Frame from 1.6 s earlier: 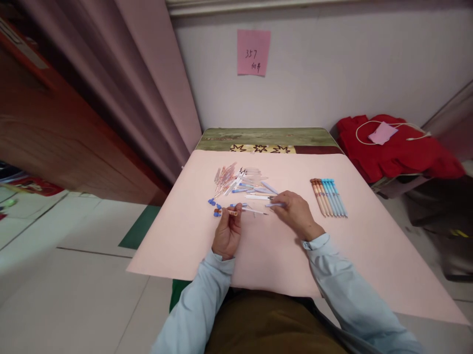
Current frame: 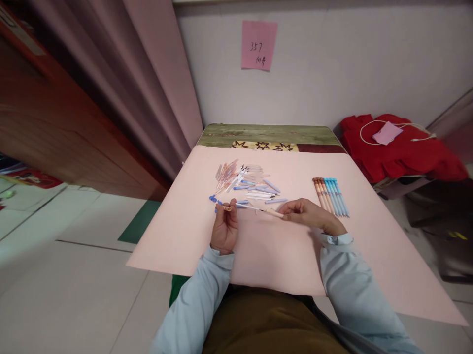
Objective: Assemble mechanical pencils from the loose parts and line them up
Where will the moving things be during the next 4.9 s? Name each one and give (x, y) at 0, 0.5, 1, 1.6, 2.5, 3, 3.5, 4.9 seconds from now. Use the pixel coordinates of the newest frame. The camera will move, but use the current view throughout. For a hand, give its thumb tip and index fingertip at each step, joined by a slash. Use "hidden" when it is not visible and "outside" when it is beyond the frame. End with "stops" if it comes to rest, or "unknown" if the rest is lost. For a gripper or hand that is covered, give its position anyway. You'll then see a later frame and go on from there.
beige pencil upper body with inner tube: (232, 206) (233, 207) (243, 207) (241, 209) stops
beige lower pencil barrel: (275, 213) (272, 213) (264, 211) (263, 211) (261, 210) (258, 210) (257, 213) (259, 216)
left hand: (220, 206)/(223, 198) (220, 206)/(223, 198) (234, 205)/(238, 210) (233, 204)/(236, 207) (244, 210)/(240, 206) (241, 207)/(238, 206) (242, 208)/(244, 208) (244, 208)/(246, 208)
right hand: (283, 219)/(279, 219) (278, 219)/(275, 218) (270, 215)/(267, 215) (270, 215)/(268, 213) (263, 213)/(264, 212) (259, 217)/(261, 209) (261, 212)/(262, 219) (256, 219)/(261, 217)

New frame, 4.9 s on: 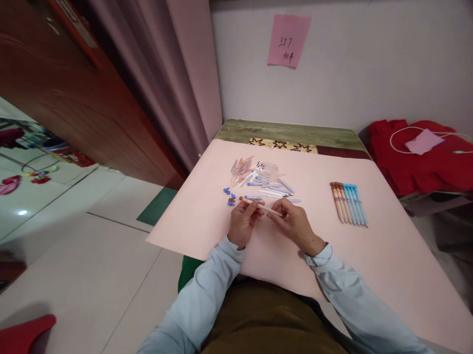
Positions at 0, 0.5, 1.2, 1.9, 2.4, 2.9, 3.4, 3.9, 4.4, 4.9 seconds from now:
beige pencil upper body with inner tube: (252, 204) (252, 204) (253, 204) (255, 204) (263, 204) (273, 198) (268, 199) stops
beige lower pencil barrel: (272, 211) (269, 211) (270, 215) (271, 216) (273, 214) (280, 209) (277, 211) (276, 211) (281, 215) (281, 215)
small brown pencil cap: (231, 200) (231, 200) (231, 200) (231, 200) (231, 200) (231, 200) (231, 200) (227, 197) (257, 187) (262, 192)
left hand: (259, 202)/(261, 202) (259, 203)/(261, 204) (260, 205)/(259, 205) (264, 207)/(261, 209) (261, 197)/(263, 200) (273, 187)/(275, 191) (229, 198)/(227, 200) (234, 196)/(232, 195) (258, 182)/(257, 180) (258, 180)/(261, 180)
right hand: (269, 214)/(274, 213) (272, 212)/(273, 221) (268, 215)/(273, 217) (266, 218)/(269, 213) (269, 213)/(270, 216) (281, 206)/(276, 213) (278, 211)/(275, 215) (277, 211)/(275, 216) (281, 217)/(280, 220) (280, 217)/(279, 222)

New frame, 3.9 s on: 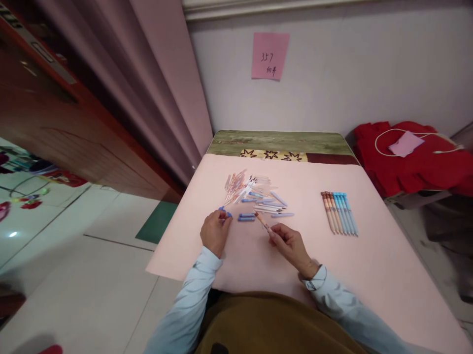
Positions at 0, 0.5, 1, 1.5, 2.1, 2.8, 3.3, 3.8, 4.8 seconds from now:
beige pencil upper body with inner tube: (262, 220) (265, 224) (264, 226) (263, 226) (261, 232) (294, 206) (319, 196) stops
beige lower pencil barrel: (271, 232) (276, 236) (275, 237) (274, 238) (270, 246) (298, 223) (323, 208) stops
small brown pencil cap: (223, 219) (251, 212) (255, 217) (254, 219) (255, 223) (293, 196) (319, 188) stops
left hand: (230, 218)/(228, 217) (251, 209)/(250, 204) (250, 208)/(253, 204) (250, 210)/(253, 205) (254, 218)/(247, 205) (249, 234)/(245, 223) (246, 241)/(246, 234) (247, 242)/(247, 236) (246, 244)/(248, 238)
right hand: (272, 233)/(270, 236) (276, 239)/(275, 240) (275, 241)/(275, 243) (274, 242)/(274, 245) (267, 250)/(270, 251) (301, 228)/(298, 226) (325, 215)/(325, 217) stops

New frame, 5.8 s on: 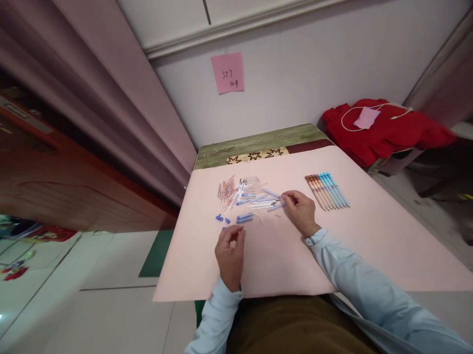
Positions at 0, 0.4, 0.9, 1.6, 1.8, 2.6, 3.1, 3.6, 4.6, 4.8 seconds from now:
left hand: (245, 234)/(245, 233) (214, 230)/(214, 222) (224, 235)/(208, 219) (245, 225)/(243, 215) (244, 224)/(247, 218) (237, 224)/(232, 217) (244, 223)/(242, 220) (241, 224)/(239, 218) (245, 225)/(246, 221) (247, 226)/(249, 221)
right hand: (285, 196)/(284, 197) (283, 198)/(282, 199) (283, 199)/(282, 199) (283, 200)/(282, 200) (282, 200)/(281, 200) (269, 215)/(268, 216) (261, 215)/(260, 213) (264, 212)/(264, 214) stops

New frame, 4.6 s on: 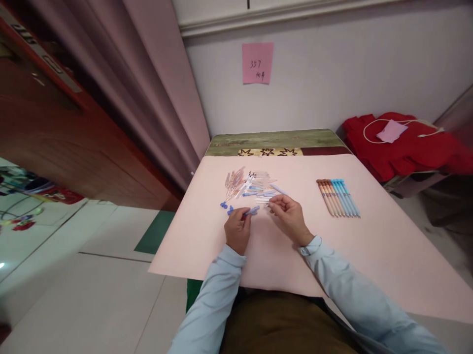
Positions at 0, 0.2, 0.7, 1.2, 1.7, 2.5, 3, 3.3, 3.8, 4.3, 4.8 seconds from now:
blue upper pencil barrel: (252, 210) (256, 211) (257, 213) (245, 207) (245, 210) (258, 213) (249, 210) (251, 211) (261, 212) (258, 213) (262, 216)
left hand: (249, 214)/(251, 210) (251, 215)/(253, 211) (254, 217)/(256, 213) (249, 213)/(245, 208) (247, 212)/(246, 207) (254, 216)/(257, 212) (253, 216)/(252, 211) (254, 216)/(253, 212) (257, 218)/(258, 213) (255, 217)/(257, 214) (257, 220)/(262, 216)
right hand: (269, 204)/(270, 204) (269, 205)/(269, 204) (265, 211)/(263, 209) (289, 193)/(286, 191) (285, 213)/(287, 216) (271, 209)/(271, 207) (275, 203)/(275, 201) (273, 204)/(273, 204) (270, 209)/(270, 209) (268, 211)/(270, 212) (266, 217)/(270, 214)

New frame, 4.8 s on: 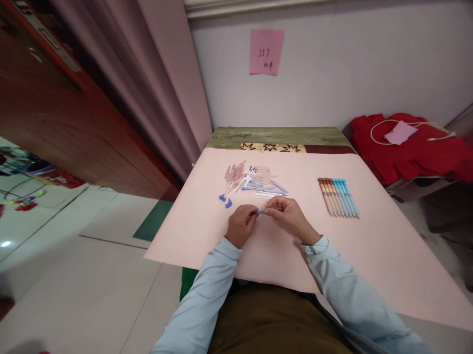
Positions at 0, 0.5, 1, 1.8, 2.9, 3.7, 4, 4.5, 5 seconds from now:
blue upper pencil barrel: (260, 211) (249, 204) (241, 200) (242, 198) (252, 207) (255, 208) (255, 208) (247, 203) (243, 202)
left hand: (255, 214)/(259, 211) (251, 209)/(248, 206) (242, 206)/(242, 202) (245, 207)/(243, 201) (253, 211)/(253, 208) (252, 212)/(255, 208) (252, 213)/(255, 209) (248, 208)/(246, 204) (244, 207)/(243, 202)
right hand: (264, 212)/(268, 210) (288, 190)/(288, 194) (276, 199)/(273, 199) (269, 200)/(268, 202) (267, 198)/(266, 199) (265, 204)/(260, 204) (264, 206)/(260, 205) (287, 189)/(285, 189) (289, 201)/(287, 198)

